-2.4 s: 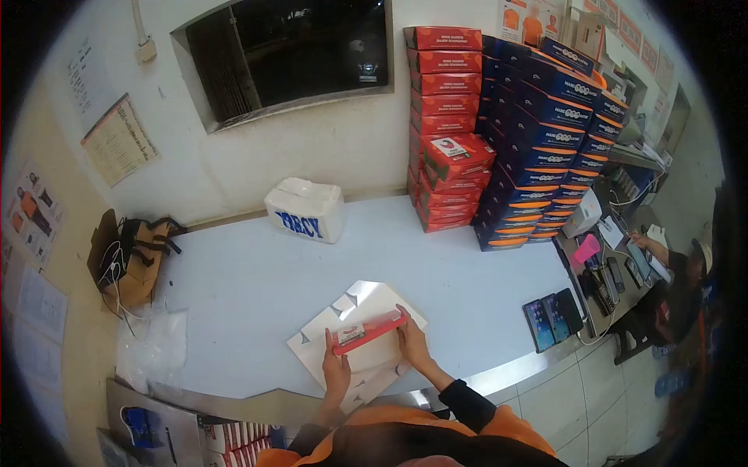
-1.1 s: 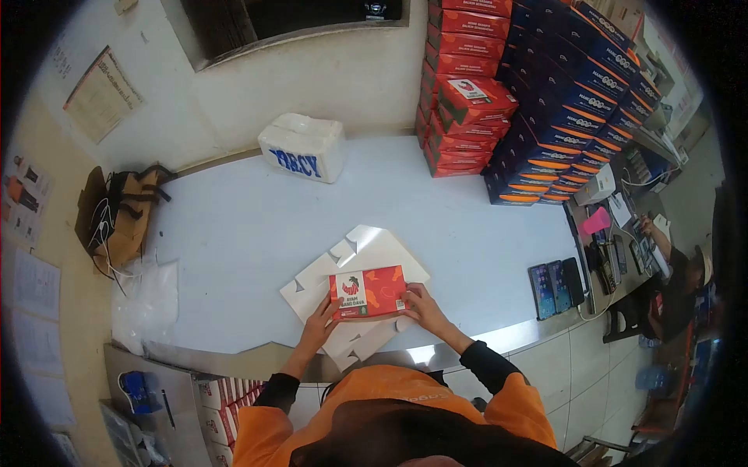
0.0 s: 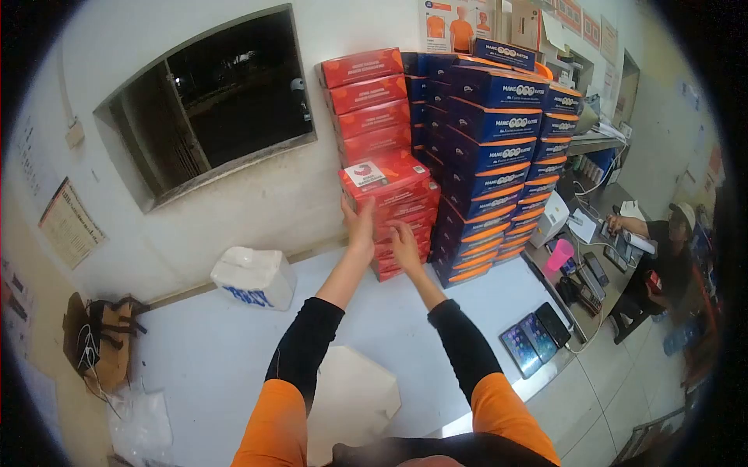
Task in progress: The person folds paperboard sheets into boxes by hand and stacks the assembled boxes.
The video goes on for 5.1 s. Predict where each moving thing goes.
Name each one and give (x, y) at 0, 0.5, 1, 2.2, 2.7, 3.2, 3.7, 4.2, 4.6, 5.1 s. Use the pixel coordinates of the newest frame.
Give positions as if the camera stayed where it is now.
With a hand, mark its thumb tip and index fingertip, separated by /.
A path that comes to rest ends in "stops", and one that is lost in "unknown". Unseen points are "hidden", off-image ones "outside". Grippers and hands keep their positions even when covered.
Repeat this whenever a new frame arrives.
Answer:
red paperboard box: (385, 183) (398, 174) stops
red paperboard box: (348, 399) (348, 399) (325, 406) (323, 416) (323, 413) (306, 392) outside outside hidden hidden
left hand: (369, 197)/(344, 195) (371, 255)/(340, 234) (350, 462)/(347, 439) (361, 455)/(366, 434) (330, 436)/(328, 434) (292, 427)/(292, 427) outside outside unknown
right hand: (390, 229)/(390, 223) (413, 224)/(410, 222) (376, 390)/(374, 392) (376, 436)/(376, 431) (371, 449)/(363, 436) (336, 464)/(323, 458) outside/(396, 457) outside unknown

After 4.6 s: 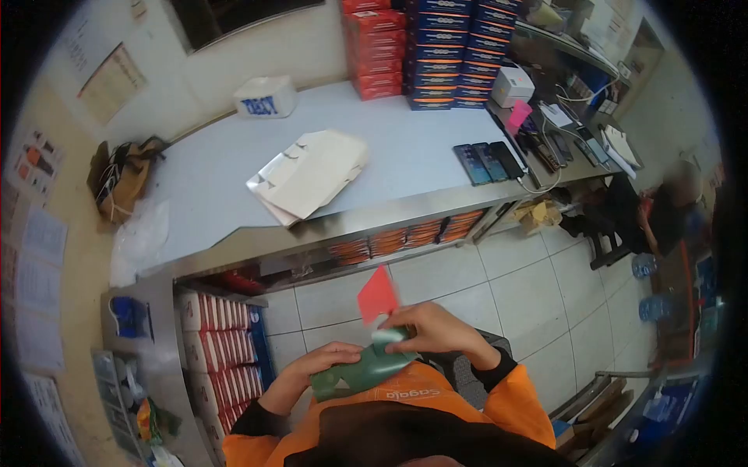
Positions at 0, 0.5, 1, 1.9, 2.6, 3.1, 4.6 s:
red paperboard box: (368, 344) (330, 459) outside outside outside outside (292, 152)
left hand: (356, 353)/(371, 353) (300, 445)/(312, 443) outside outside outside outside (254, 168)/(254, 164)
right hand: (391, 346)/(384, 325) (356, 426)/(355, 419) outside outside outside outside (327, 128)/(327, 128)

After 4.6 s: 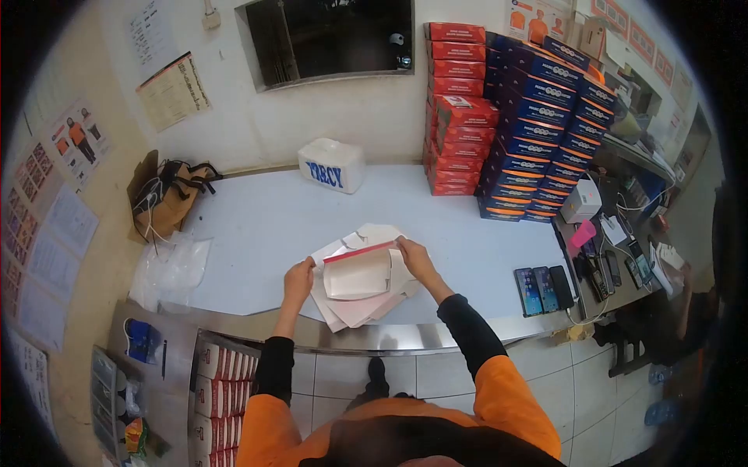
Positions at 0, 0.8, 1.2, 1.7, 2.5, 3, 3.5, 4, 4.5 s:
red paperboard box: (358, 272) (360, 257) (358, 247) (358, 255) (380, 228) (467, 95) stops
red paperboard box: (380, 236) (380, 236) (380, 236) (380, 236) (380, 236) (380, 236) (362, 273) (378, 280) (386, 292)
left hand: (310, 267)/(310, 262) (331, 261)/(327, 249) (339, 270)/(325, 245) (340, 288)/(337, 261) (363, 250)/(342, 233) (379, 302)/(378, 292) (366, 284)/(366, 287) (361, 269)/(367, 274) (364, 289)/(374, 301)
right hand: (399, 244)/(398, 242) (389, 253)/(388, 241) (382, 256)/(386, 237) (387, 276)/(385, 255) (393, 241)/(410, 241) (485, 94)/(490, 107) (395, 219)/(392, 221) (389, 253)/(382, 231) (386, 263)/(382, 248)

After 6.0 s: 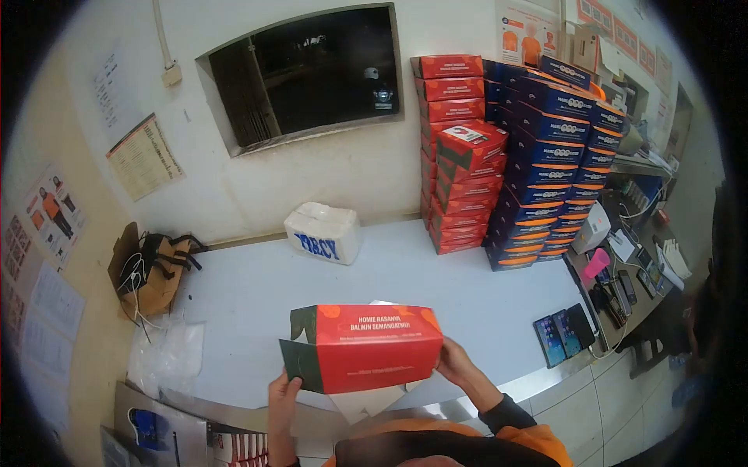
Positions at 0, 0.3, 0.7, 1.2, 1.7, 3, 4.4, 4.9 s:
red paperboard box: (365, 347) (366, 405) (373, 409) (363, 417) (361, 348) (373, 361) (431, 247) (446, 127)
flat paperboard box sheet: (368, 400) (368, 400) (368, 400) (368, 400) (368, 400) (368, 400) (368, 400) (360, 355)
left hand: (303, 381)/(304, 366) (354, 412)/(354, 405) (351, 404)/(355, 411) (367, 412)/(368, 417) (345, 358)/(338, 347) (349, 380)/(337, 361) (392, 414)/(387, 387) (379, 407)/(378, 392)
right hand: (433, 332)/(415, 335) (391, 369)/(372, 352) (391, 380)/(388, 379) (378, 398)/(377, 393) (395, 351)/(397, 352) (404, 353)/(405, 331) (450, 267)/(451, 258) (470, 137)/(469, 112)

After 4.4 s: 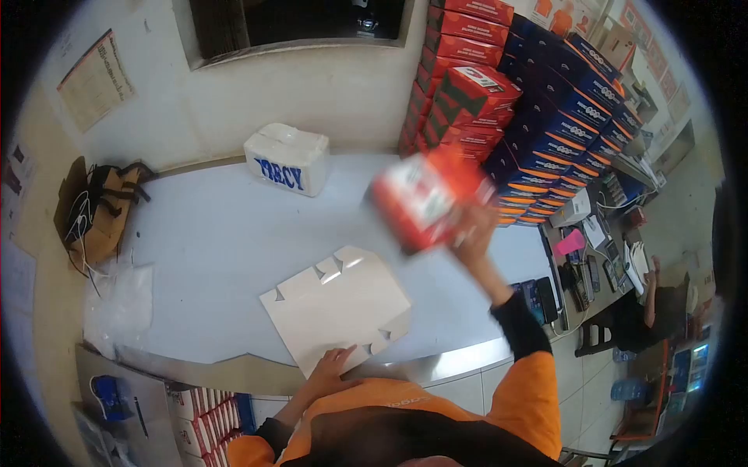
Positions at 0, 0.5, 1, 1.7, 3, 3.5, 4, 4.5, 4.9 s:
red paperboard box: (430, 198) (471, 63) (489, 64) stops
flat paperboard box sheet: (337, 311) (317, 319) outside outside hidden hidden hidden hidden hidden
red paperboard box: hidden hidden hidden hidden (313, 322) (321, 317) (345, 307) (387, 323) (358, 336)
left hand: (361, 378)/(355, 346) (343, 365)/(343, 349) outside outside (321, 373)/(320, 358) (323, 386)/(318, 368) (288, 355)/(290, 351) (353, 365)/(350, 361) (329, 369)/(322, 356)
right hand: (445, 224)/(450, 216) (489, 83)/(498, 57) (440, 167)/(464, 137) (353, 246)/(376, 216) (364, 318)/(357, 308) (340, 365)/(333, 355) (345, 311)/(344, 314) (378, 349)/(378, 347) (391, 338)/(386, 310)

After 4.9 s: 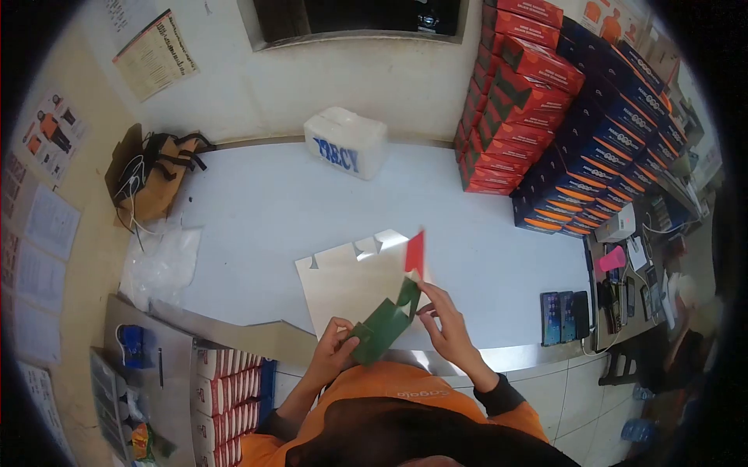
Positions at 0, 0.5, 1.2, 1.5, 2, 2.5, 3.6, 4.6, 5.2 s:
red paperboard box: (392, 309) (384, 330) (382, 278) (360, 345) (354, 358) (356, 335) (363, 310) (372, 302) (379, 265)
left hand: (357, 339)/(353, 325) (369, 354)/(364, 334) (300, 307)/(305, 297) (340, 351)/(333, 349) (347, 348)/(348, 358) (338, 346)/(333, 324) (314, 313)/(318, 298) (344, 331)/(339, 304) (347, 282)/(337, 260)
right hand: (423, 315)/(422, 287) (394, 355)/(395, 341) (460, 274)/(434, 269) (411, 305)/(393, 276) (376, 343)/(384, 335) (380, 336)/(388, 338) (406, 289)/(408, 269) (403, 319)/(403, 296) (423, 286)/(426, 267)

